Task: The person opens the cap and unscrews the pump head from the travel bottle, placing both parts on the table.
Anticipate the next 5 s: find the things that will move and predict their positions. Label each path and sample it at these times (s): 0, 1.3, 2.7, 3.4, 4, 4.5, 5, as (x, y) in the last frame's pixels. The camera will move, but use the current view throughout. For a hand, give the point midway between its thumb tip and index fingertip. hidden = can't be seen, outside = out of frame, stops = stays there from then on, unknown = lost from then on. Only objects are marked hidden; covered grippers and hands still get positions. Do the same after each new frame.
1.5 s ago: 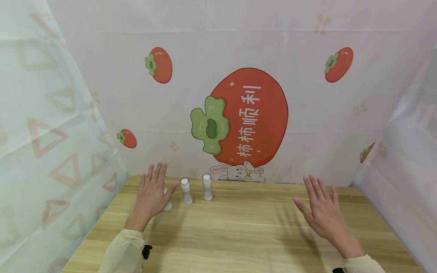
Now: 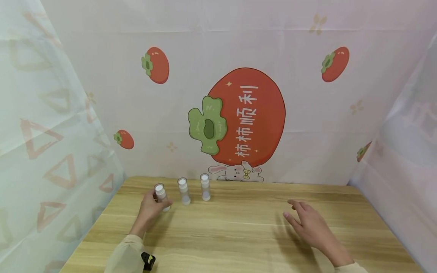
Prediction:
clear travel bottle body: (164, 202) (175, 191) (223, 211) (229, 215) (231, 215) stops
white pump head: (160, 191) (173, 175) (237, 205) (244, 211) stops
clear plastic cap: (159, 188) (173, 171) (242, 204) (248, 211) stops
left hand: (164, 198) (174, 186) (228, 213) (233, 218) (238, 220) stops
right hand: (284, 209) (271, 208) (238, 206) (235, 215) (237, 216) stops

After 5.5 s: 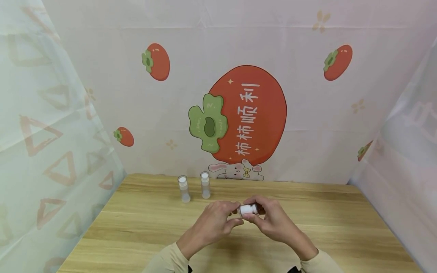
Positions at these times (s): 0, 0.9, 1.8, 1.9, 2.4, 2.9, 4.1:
clear travel bottle body: (234, 213) (234, 213) (233, 213) (232, 214) (227, 210) (224, 208) (227, 204)
white pump head: (248, 209) (248, 209) (246, 210) (246, 209) (239, 205) (236, 202) (240, 197)
clear plastic cap: (252, 209) (252, 209) (257, 207) (258, 206) (272, 203) (291, 204) (322, 203)
left hand: (240, 221) (239, 222) (239, 221) (237, 219) (230, 213) (225, 209) (229, 205)
right hand: (239, 214) (240, 215) (244, 212) (245, 211) (258, 204) (277, 203) (314, 204)

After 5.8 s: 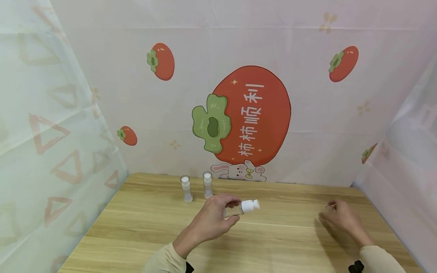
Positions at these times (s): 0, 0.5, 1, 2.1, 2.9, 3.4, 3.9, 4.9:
clear travel bottle body: (234, 210) (234, 210) (235, 209) (242, 210) stops
white pump head: (250, 206) (250, 207) (251, 207) (259, 208) stops
left hand: (238, 211) (238, 211) (239, 210) (246, 211) (247, 211) (247, 211) (247, 212) (249, 217)
right hand: (323, 208) (311, 200) (284, 202) (253, 215) stops

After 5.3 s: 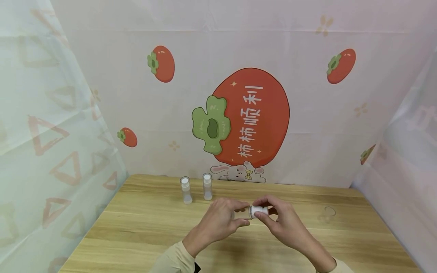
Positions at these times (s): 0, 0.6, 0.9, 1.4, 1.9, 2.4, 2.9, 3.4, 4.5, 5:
white pump head: (259, 212) (258, 210) (259, 211) (259, 211) (259, 211) (260, 211) (263, 211) (269, 208) (288, 207) (300, 208)
right hand: (251, 212) (252, 214) (251, 215) (251, 214) (251, 215) (252, 218) (253, 218) (258, 211) (282, 207) (292, 210)

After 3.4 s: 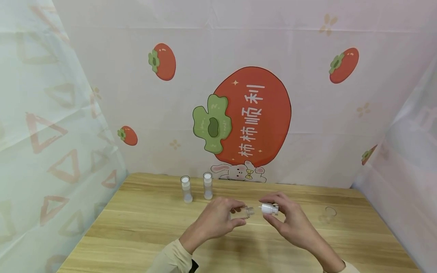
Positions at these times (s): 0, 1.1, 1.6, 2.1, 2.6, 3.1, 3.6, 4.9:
white pump head: (270, 209) (289, 207) (301, 209) (306, 211) (307, 211) (309, 210) stops
right hand: (259, 211) (282, 207) (293, 210) (300, 212) (302, 212) (305, 211) (306, 211) (302, 205)

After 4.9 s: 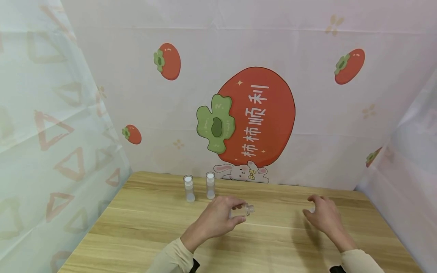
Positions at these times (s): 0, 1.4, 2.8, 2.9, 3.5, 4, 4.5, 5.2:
clear travel bottle body: (242, 212) (197, 199) (162, 202) (160, 202) (158, 202) (157, 202) stops
left hand: (243, 214) (201, 201) (160, 198) (159, 198) (156, 199) (155, 200) (153, 200) (159, 187)
right hand: (305, 207) (283, 213) (274, 221) (274, 222) (272, 223) stops

